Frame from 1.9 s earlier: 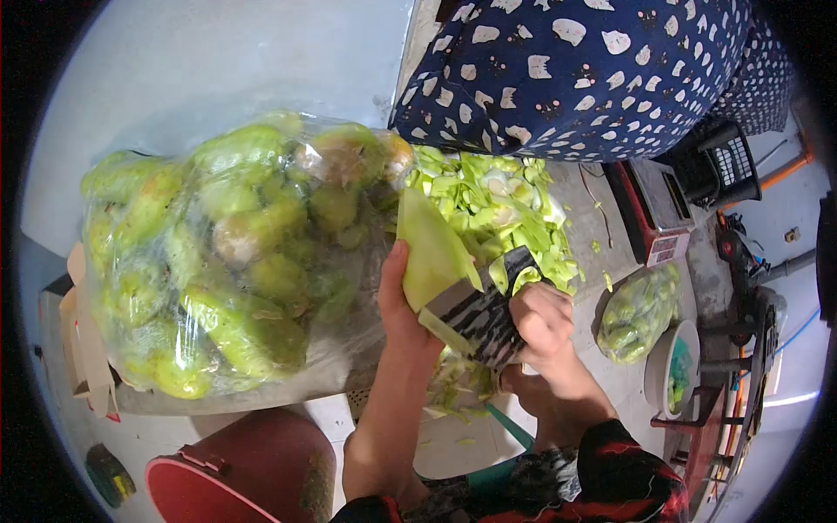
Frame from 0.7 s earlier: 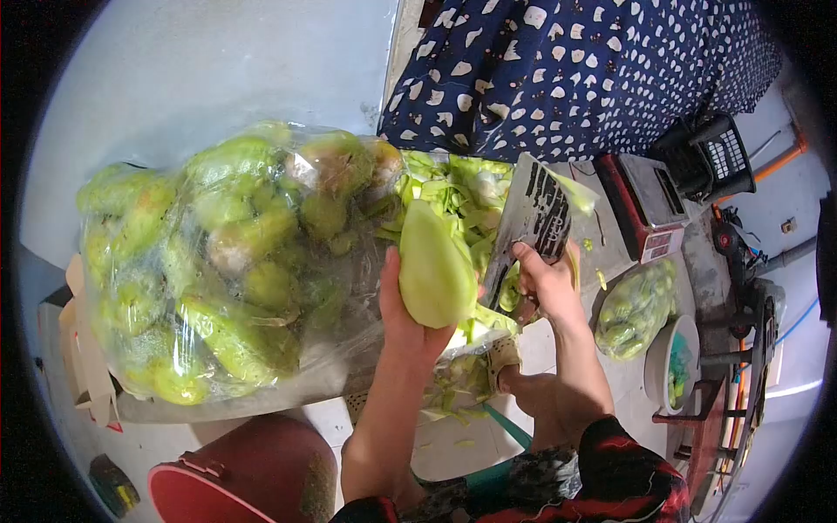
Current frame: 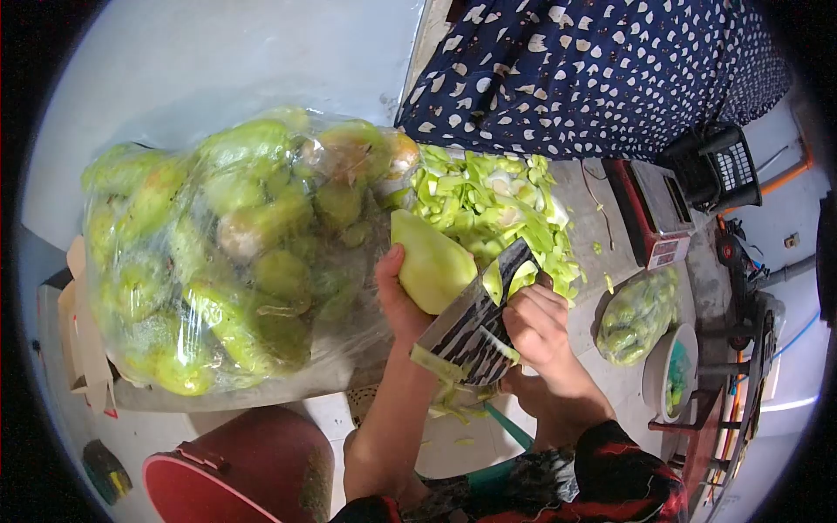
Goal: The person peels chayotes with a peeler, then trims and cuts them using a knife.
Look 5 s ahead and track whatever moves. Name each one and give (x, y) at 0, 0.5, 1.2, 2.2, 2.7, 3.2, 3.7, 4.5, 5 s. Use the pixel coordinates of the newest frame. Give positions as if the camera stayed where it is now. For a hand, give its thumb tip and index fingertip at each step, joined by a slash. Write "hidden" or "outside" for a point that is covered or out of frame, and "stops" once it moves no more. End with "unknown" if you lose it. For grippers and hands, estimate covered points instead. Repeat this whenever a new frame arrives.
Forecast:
peeled pale green chayote: (432, 263) (435, 265) (451, 280) (450, 269) (440, 268) (453, 279) (456, 272) (415, 271) (476, 285)
black patterned cleaver with wooden handle: (477, 324) (497, 283) (495, 277) (520, 244) (486, 288) (496, 274) (537, 228) (595, 263) (535, 371)
left hand: (387, 247)/(434, 226) (389, 245)/(429, 216) (407, 261)/(452, 220) (414, 237)/(464, 231) (412, 233)/(448, 229) (430, 245)/(453, 227) (421, 237)/(466, 232) (367, 231)/(388, 224) (435, 243)/(453, 237)
right hand: (500, 326)/(513, 320) (504, 295)/(524, 295) (512, 303)/(528, 297) (521, 265)/(538, 261) (503, 305)/(524, 300) (504, 288)/(525, 289) (539, 255)/(554, 261) (599, 283)/(609, 279) (526, 398)/(541, 406)

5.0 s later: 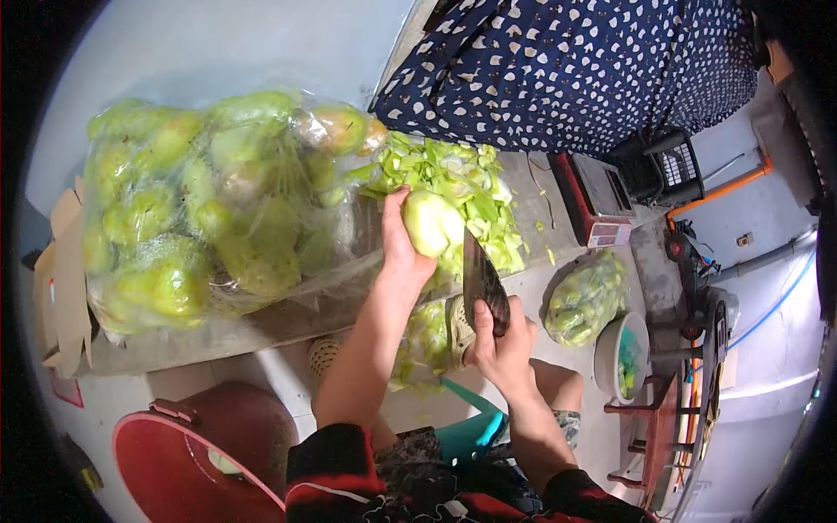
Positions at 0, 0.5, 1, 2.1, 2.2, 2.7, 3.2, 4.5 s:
peeled pale green chayote: (433, 224) (447, 235) (454, 258) (477, 280) (485, 286) (476, 297) (500, 308) (532, 287)
black patterned cleaver with wooden handle: (483, 285) (490, 268) (482, 290) (509, 310) (511, 318) (500, 331) (516, 324) (493, 324)
left hand: (403, 189)/(416, 187) (420, 194)/(434, 191) (436, 205)/(438, 205) (449, 215)/(449, 225) (461, 220)/(458, 225) (458, 228)/(461, 220) (480, 243)/(476, 244) (484, 236)/(502, 247)
right hand: (477, 308)/(491, 318) (483, 294)/(497, 302) (473, 315)/(487, 324) (487, 325)/(503, 325) (486, 335)/(505, 341) (484, 347)/(495, 334) (483, 335)/(500, 313) (500, 320)/(512, 291)

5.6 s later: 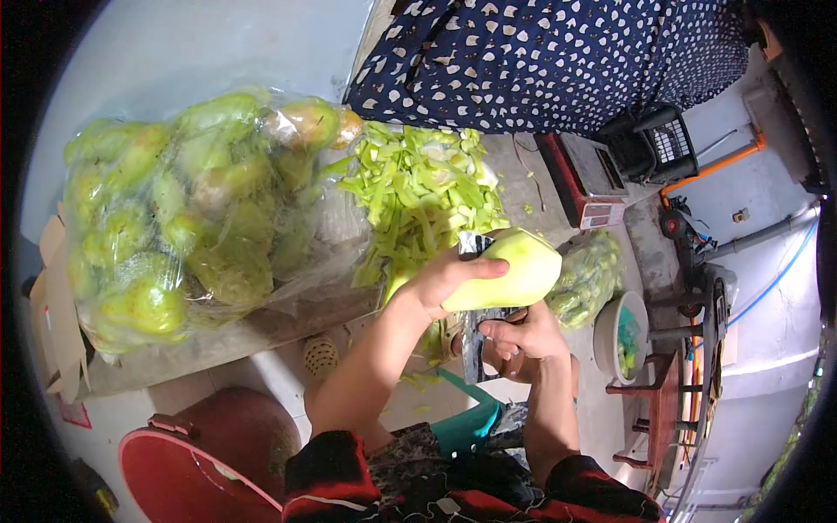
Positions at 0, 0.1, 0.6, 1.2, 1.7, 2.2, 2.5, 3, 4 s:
peeled pale green chayote: (513, 271) (510, 266) (491, 239) (365, 195) (388, 202) (390, 194) (388, 199) (386, 199) (416, 213)
black patterned cleaver with wooden handle: (479, 320) (476, 318) (467, 311) (450, 229) (475, 239) (457, 221) (456, 249) (447, 243) (453, 238)
peeled chayote half: hidden hidden hidden (458, 175) (430, 160) stops
left hand: (500, 262)/(516, 251) (506, 266)/(517, 238) (483, 244)/(490, 213) (320, 186)/(361, 169) (328, 197)/(358, 179) (347, 193)/(378, 174) (354, 185)/(391, 174) (363, 185)/(387, 178) (401, 194)/(423, 197)
right hand: (481, 327)/(486, 293) (478, 326)/(486, 294) (466, 308)/(469, 290) (450, 199)/(456, 199) (485, 247)/(487, 264) (473, 222)/(473, 239) (471, 247)/(471, 263) (456, 246)/(460, 262) (459, 238)/(462, 257)

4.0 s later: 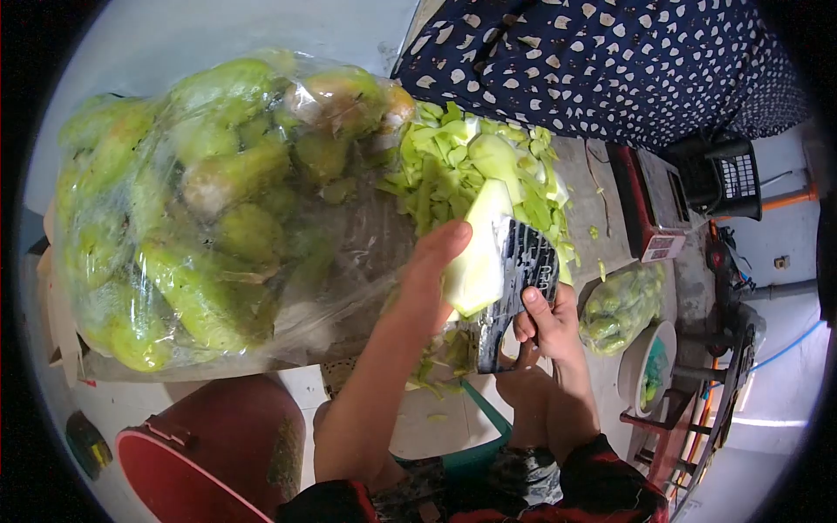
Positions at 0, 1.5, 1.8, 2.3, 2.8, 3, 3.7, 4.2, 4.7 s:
peeled pale green chayote: (479, 251) (488, 252) (485, 264) (480, 268) (459, 277) (457, 277) (458, 273) (445, 262) (426, 256)
black patterned cleaver with wooden handle: (519, 285) (525, 277) (525, 290) (520, 350) (475, 354) (472, 350) (457, 311) (437, 295) (448, 273)
left hand: (462, 225)/(489, 227) (464, 227)/(489, 225) (460, 230)/(496, 235) (435, 249)/(479, 215) (419, 279)/(452, 226) (413, 277)/(454, 228) (416, 271)/(456, 232) (398, 258)/(438, 219) (393, 238)/(430, 205)
right hand: (528, 288)/(525, 309) (527, 282)/(526, 306) (532, 291)/(528, 311) (527, 376)/(535, 372) (481, 398)/(492, 389) (480, 397)/(491, 388) (470, 360)/(480, 352) (456, 349)/(467, 339) (467, 326)/(478, 318)

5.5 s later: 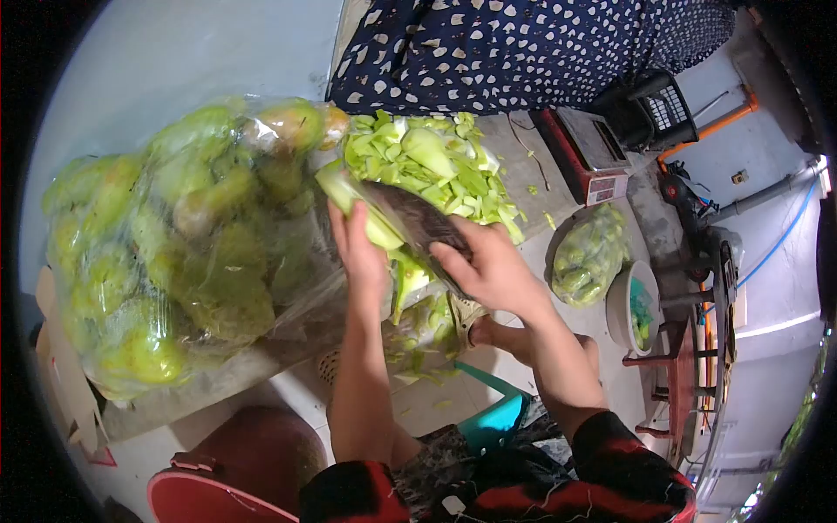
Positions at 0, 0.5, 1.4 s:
peeled pale green chayote: (356, 207) (388, 224) (414, 231)
black patterned cleaver with wooden handle: (416, 229) (466, 263) (456, 259)
left hand: (354, 200)/(345, 172) (347, 206)/(382, 178) (391, 212)/(412, 195)
right hand: (437, 247)/(448, 244) (476, 263)/(487, 282) (459, 260)/(470, 278)

